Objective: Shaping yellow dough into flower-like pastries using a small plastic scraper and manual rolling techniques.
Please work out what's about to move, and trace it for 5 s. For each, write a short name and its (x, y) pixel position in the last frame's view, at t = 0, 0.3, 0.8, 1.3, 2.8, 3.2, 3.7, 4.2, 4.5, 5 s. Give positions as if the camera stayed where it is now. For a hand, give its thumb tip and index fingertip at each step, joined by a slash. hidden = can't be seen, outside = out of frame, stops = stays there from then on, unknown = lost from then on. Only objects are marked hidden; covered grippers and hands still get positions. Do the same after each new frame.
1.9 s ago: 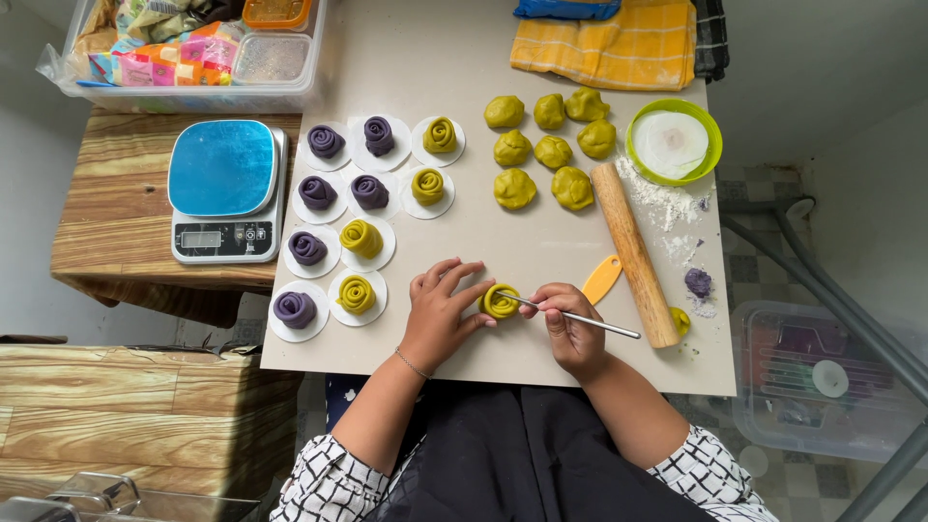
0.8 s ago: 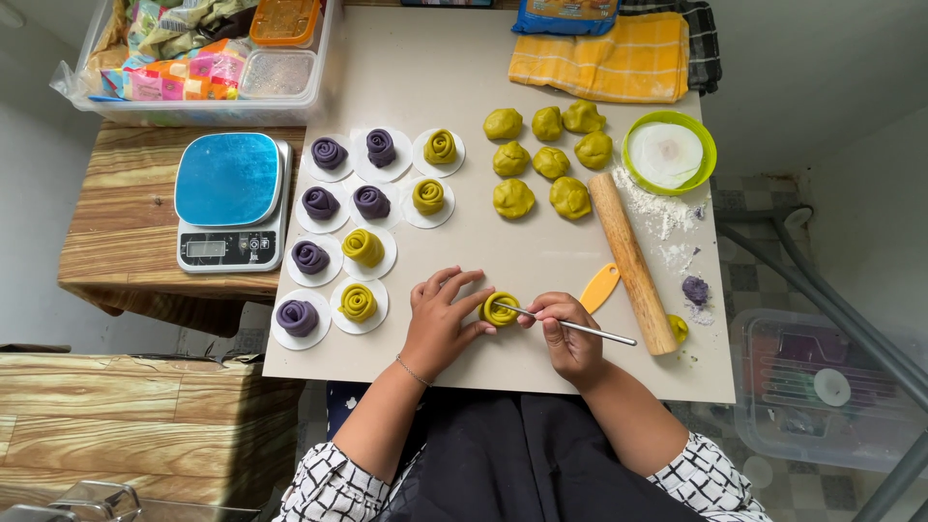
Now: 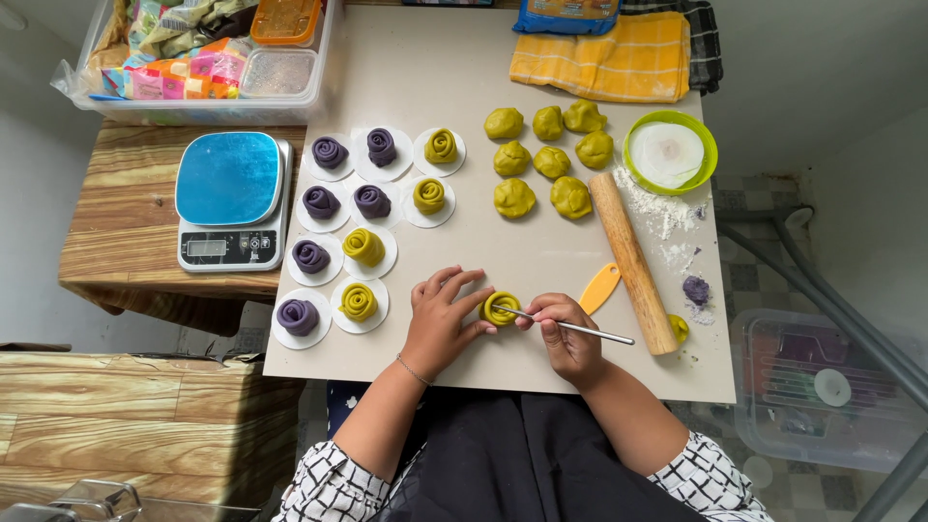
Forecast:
thin metal stick: (564, 323) (565, 323) (564, 325) (567, 325) (567, 325) (565, 324) (564, 322) (568, 320) (573, 319) (570, 303)
right hand: (546, 321)/(535, 322) (548, 322)/(536, 323) (547, 323)/(535, 324) (548, 325)/(537, 326) (550, 326)/(538, 328) (549, 325)/(537, 326) (549, 323)/(536, 323) (554, 318)/(541, 318) (560, 317)/(546, 317) (560, 296)/(550, 294)

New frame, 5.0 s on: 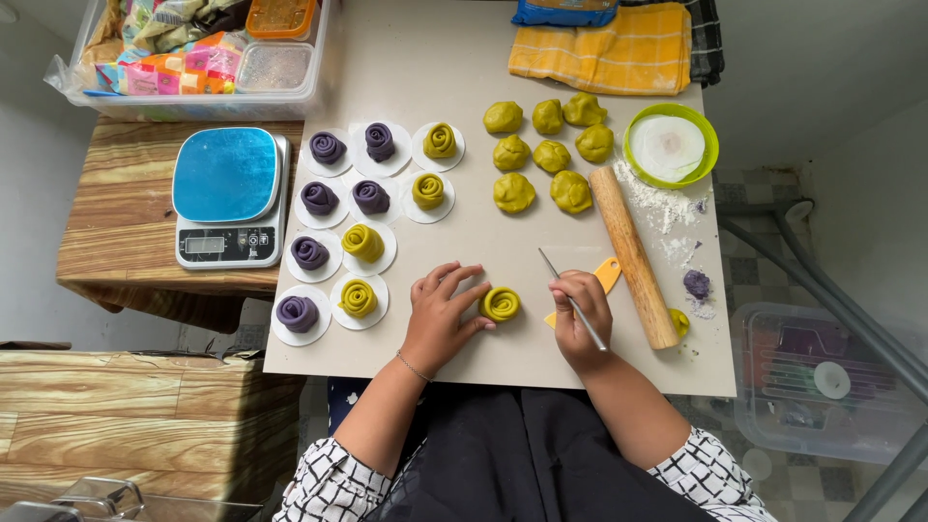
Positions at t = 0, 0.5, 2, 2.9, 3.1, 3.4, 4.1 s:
thin metal stick: (571, 299) (541, 284) (542, 254) stops
orange plastic scraper: (603, 278) (603, 278) (603, 278) (603, 278) (603, 278) (586, 312) (586, 336)
white paper circle: hidden hidden (671, 142) (645, 212) (548, 306) (444, 305) (438, 303)
left hand: (496, 324)/(488, 288) (495, 324)/(487, 290) (653, 309)/(658, 270) (603, 279)/(563, 229) (541, 312)/(515, 266) (432, 311)/(420, 276) (443, 323)/(447, 313)
right hand: (560, 292)/(550, 289) (546, 287)/(532, 277) (670, 162)/(708, 139) (649, 220)/(656, 238) (562, 309)/(568, 316) (606, 291)/(589, 274) (600, 319)/(596, 315)

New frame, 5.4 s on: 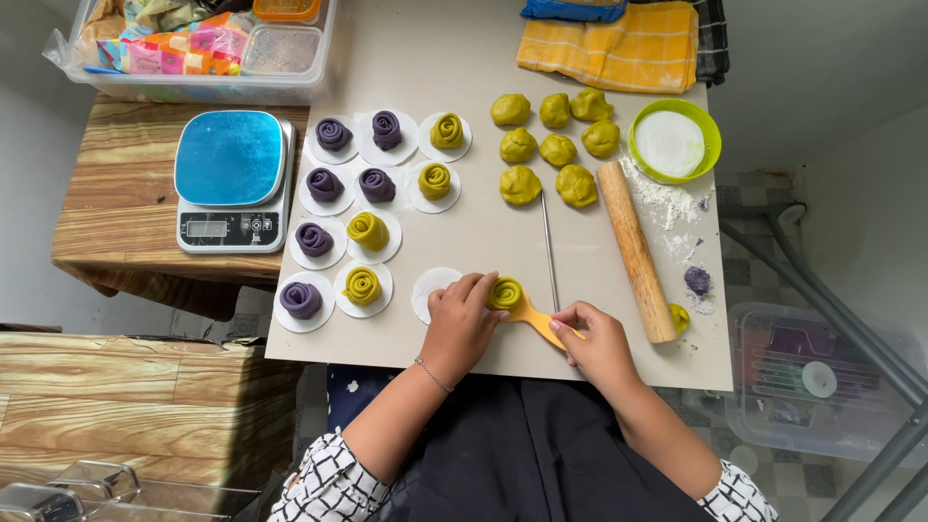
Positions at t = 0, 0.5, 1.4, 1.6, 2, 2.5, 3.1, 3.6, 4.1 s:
yellow dough rose: (505, 294) (502, 291) (434, 297) (434, 296) (434, 296) (438, 297) stops
orange plastic scraper: (539, 320) (536, 319) (467, 319) (467, 316) (465, 318) (466, 317) (518, 303) (593, 288) (592, 292)
left hand: (501, 312)/(494, 276) (497, 311)/(489, 278) (431, 318)/(418, 286) (433, 317)/(419, 285) (439, 321)/(418, 283) (438, 318)/(421, 283) (431, 320)/(418, 287) (448, 351)/(443, 331) (472, 361)/(460, 316)
right hand: (557, 326)/(555, 319) (555, 317)/(550, 313) (487, 311)/(486, 306) (487, 309)/(485, 305) (483, 312)/(481, 306) (487, 314)/(485, 309) (545, 301)/(540, 293) (583, 316)/(590, 302) (482, 340)/(487, 292)

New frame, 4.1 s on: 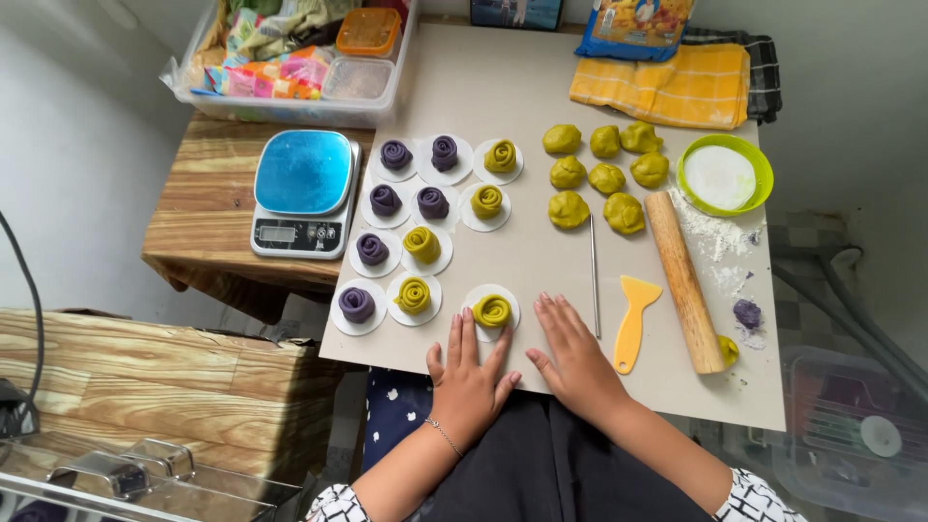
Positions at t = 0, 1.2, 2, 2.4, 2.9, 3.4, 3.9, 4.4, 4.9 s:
yellow dough rose: (492, 310) (484, 253) stops
white paper circle: (490, 313) (482, 254) stops
left hand: (519, 371)/(509, 326) (520, 314)/(501, 272) (514, 323)/(498, 285) (511, 322)/(499, 290) (515, 326)/(515, 298) (521, 329)/(529, 307) (511, 335)/(521, 319) (480, 339)/(486, 326) (480, 317)/(485, 305)
right hand: (530, 351)/(537, 304) (517, 291)/(505, 269) (523, 288)/(507, 272) (526, 290)/(511, 273) (581, 309)/(582, 281) (603, 326)/(610, 297) (621, 332)/(634, 308) (512, 302)/(537, 256) (475, 276)/(497, 226)

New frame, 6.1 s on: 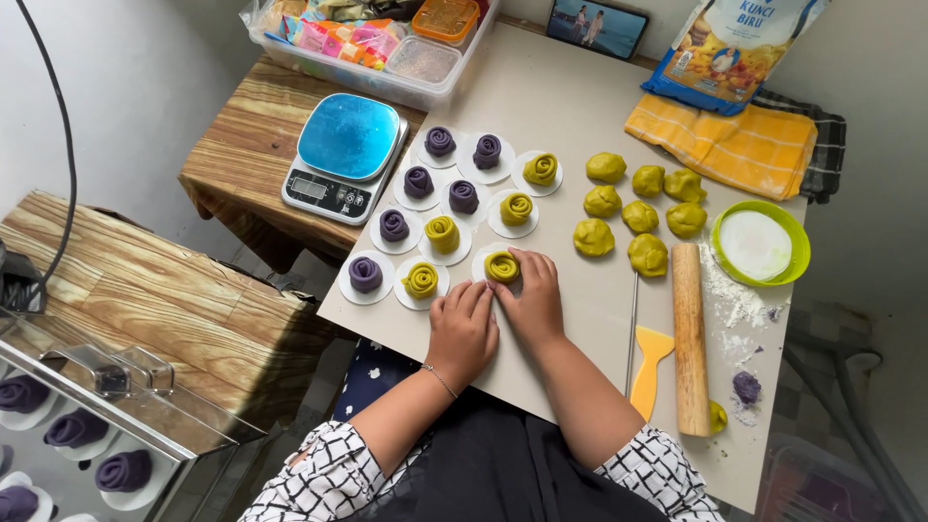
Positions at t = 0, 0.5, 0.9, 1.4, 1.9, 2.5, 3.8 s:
yellow dough rose: (502, 267) (499, 264) (498, 266) (499, 266) (499, 266) (498, 262) (488, 247)
white paper circle: (497, 270) (496, 267) (495, 269) (495, 269) (495, 269) (494, 265) (487, 253)
right hand: (491, 284)/(511, 250) (489, 282)/(510, 247) (489, 286)/(509, 249) (492, 284)/(512, 252) (492, 283)/(511, 250) (492, 279)/(512, 248) (539, 267)/(551, 238)

